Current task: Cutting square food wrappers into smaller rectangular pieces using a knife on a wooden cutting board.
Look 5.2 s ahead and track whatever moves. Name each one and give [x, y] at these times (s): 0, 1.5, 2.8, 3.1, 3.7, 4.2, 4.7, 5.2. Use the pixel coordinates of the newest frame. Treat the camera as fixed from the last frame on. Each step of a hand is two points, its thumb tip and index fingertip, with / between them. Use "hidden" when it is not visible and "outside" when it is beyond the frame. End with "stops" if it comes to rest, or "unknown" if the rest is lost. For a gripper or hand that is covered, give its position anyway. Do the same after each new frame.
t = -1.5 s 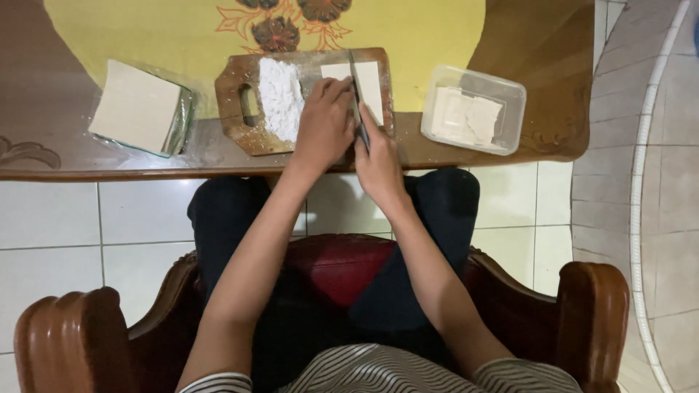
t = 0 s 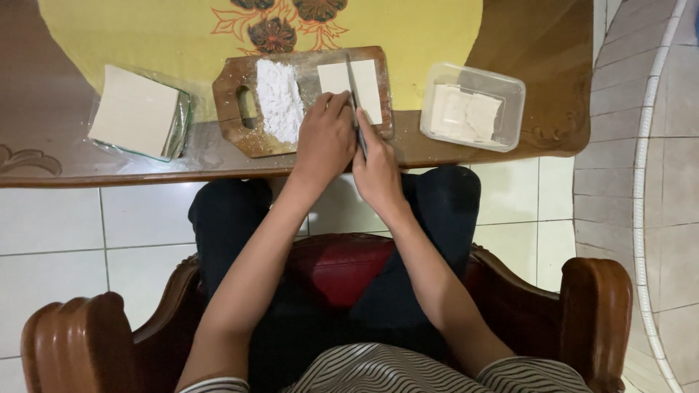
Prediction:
kitchen knife with dark handle: [356, 107] [360, 126] [392, 128] [389, 135] [371, 135] [405, 136] [375, 140] [384, 136]
left hand: [347, 127]/[349, 109] [349, 134]/[351, 119] [344, 125]/[343, 97] [344, 119]/[344, 90] [340, 117]/[340, 89] [337, 115]/[339, 90] [339, 115]/[339, 90] [362, 108]/[340, 76]
right hand: [362, 148]/[358, 107] [364, 167]/[360, 127] [390, 165]/[394, 131] [390, 164]/[394, 132] [377, 171]/[377, 133] [401, 164]/[411, 130] [379, 169]/[379, 134] [383, 163]/[391, 128]

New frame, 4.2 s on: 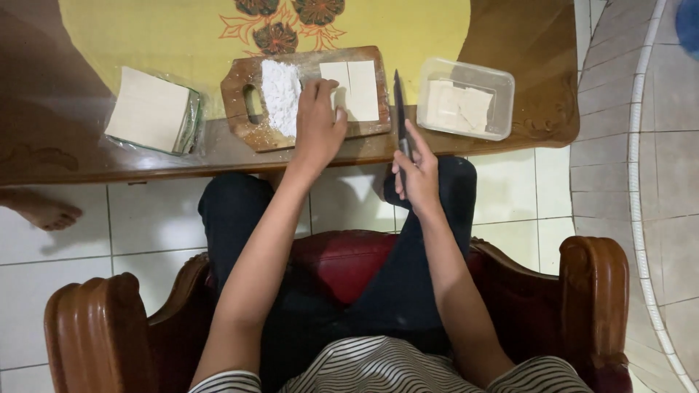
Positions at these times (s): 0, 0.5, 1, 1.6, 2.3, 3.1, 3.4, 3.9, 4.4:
kitchen knife with dark handle: [402, 127] [374, 130] [382, 126] [389, 119] [387, 120] [376, 119] [354, 121] [343, 123] [340, 124]
thin stack of cream food wrappers: [349, 91] [339, 86] [340, 83] [360, 102] [357, 100] [350, 103] [345, 106] stops
left hand: [336, 108]/[337, 85] [338, 108]/[338, 84] [359, 102]/[338, 71] [345, 123]/[357, 84] [356, 114]/[343, 94] [345, 126]/[335, 99] [324, 135]/[322, 111] [309, 137]/[308, 116] [307, 138]/[307, 119]
right hand: [399, 154]/[407, 121] [378, 158]/[377, 124] [381, 152]/[388, 119] [386, 148]/[393, 115] [385, 147]/[392, 114] [369, 149]/[378, 117] [348, 154]/[359, 123] [335, 157]/[347, 126] [334, 158]/[345, 127]

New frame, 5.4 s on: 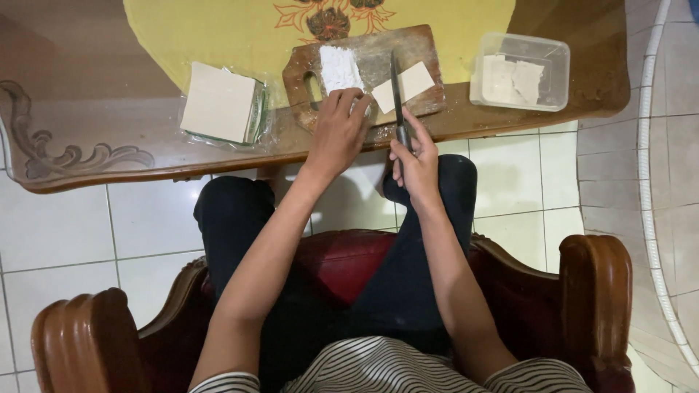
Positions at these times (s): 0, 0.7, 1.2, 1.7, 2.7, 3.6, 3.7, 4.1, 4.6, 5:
kitchen knife with dark handle: [398, 109] [430, 101] [445, 102] [448, 99] [441, 100] [420, 109] stops
left hand: [364, 122]/[369, 104] [383, 100]/[387, 79] [401, 99]/[397, 75] [406, 104]/[401, 75] [408, 100]/[405, 81] [404, 126]/[398, 100] [404, 126]/[397, 100] [413, 135]/[401, 99] [408, 131]/[398, 97] [407, 130]/[399, 98]
right hand: [395, 142]/[403, 110] [424, 131]/[435, 99] [445, 129]/[451, 97] [449, 126]/[450, 97] [447, 133]/[445, 103] [426, 140]/[421, 107] stops

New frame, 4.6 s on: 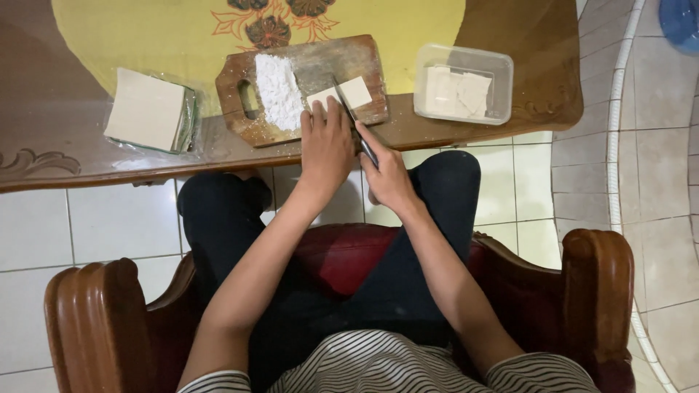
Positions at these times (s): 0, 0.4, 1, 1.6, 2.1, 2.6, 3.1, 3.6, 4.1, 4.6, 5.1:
kitchen knife with dark handle: [353, 122] [353, 122] [353, 123] [356, 124] [356, 122] [355, 123] [352, 118] [345, 104] [361, 136] [390, 129] [392, 133]
left hand: [352, 143]/[340, 109] [350, 142]/[342, 110] [346, 139]/[343, 112] [345, 137]/[342, 116] [339, 135]/[340, 117] [339, 134]/[340, 114] [340, 135]/[341, 119] [339, 136]/[342, 112] [337, 136]/[340, 112] [341, 136]/[336, 104] [321, 127]/[324, 121]
right hand: [363, 157]/[355, 122] [363, 158]/[355, 124] [361, 155]/[353, 121] [365, 156]/[355, 121] [363, 157]/[352, 123] [365, 156]/[355, 122] [361, 152]/[353, 118] [354, 139]/[346, 104] [368, 173]/[363, 138] [392, 156]/[390, 126] [397, 156]/[395, 128]

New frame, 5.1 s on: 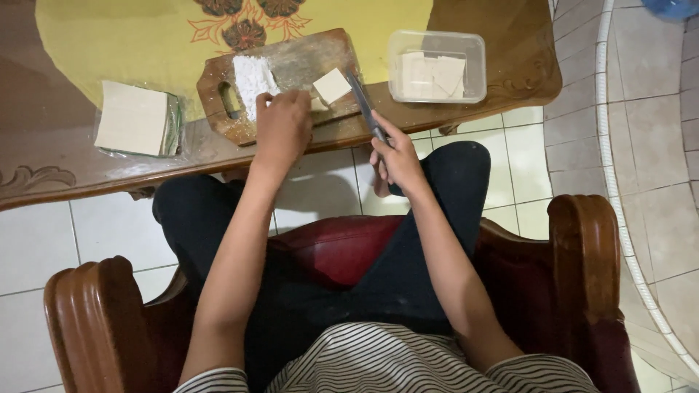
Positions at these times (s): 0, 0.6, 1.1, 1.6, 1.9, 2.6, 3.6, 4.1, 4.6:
kitchen knife with dark handle: [369, 118] [369, 121] [377, 116] [376, 117] [377, 109] [354, 124] [379, 120] [361, 113] [337, 121]
thin stack of cream food wrappers: [325, 92] [335, 87] [338, 92] [340, 102] [336, 97] [336, 89] [313, 79] [303, 88] [304, 91]
left hand: [302, 120]/[303, 113] [337, 106]/[327, 79] [332, 109]/[334, 77] [334, 117]/[336, 96] [322, 104]/[336, 91] [332, 94]/[339, 79] [315, 75]/[312, 63] [304, 84]/[304, 80] [309, 86]/[310, 85]
right hand: [376, 140]/[372, 113] [373, 143]/[369, 113] [379, 133]/[381, 104] [379, 137]/[378, 107] [375, 132]/[381, 100] [350, 155]/[354, 119] [372, 145]/[378, 118] [360, 142]/[370, 114] [345, 149]/[354, 118]

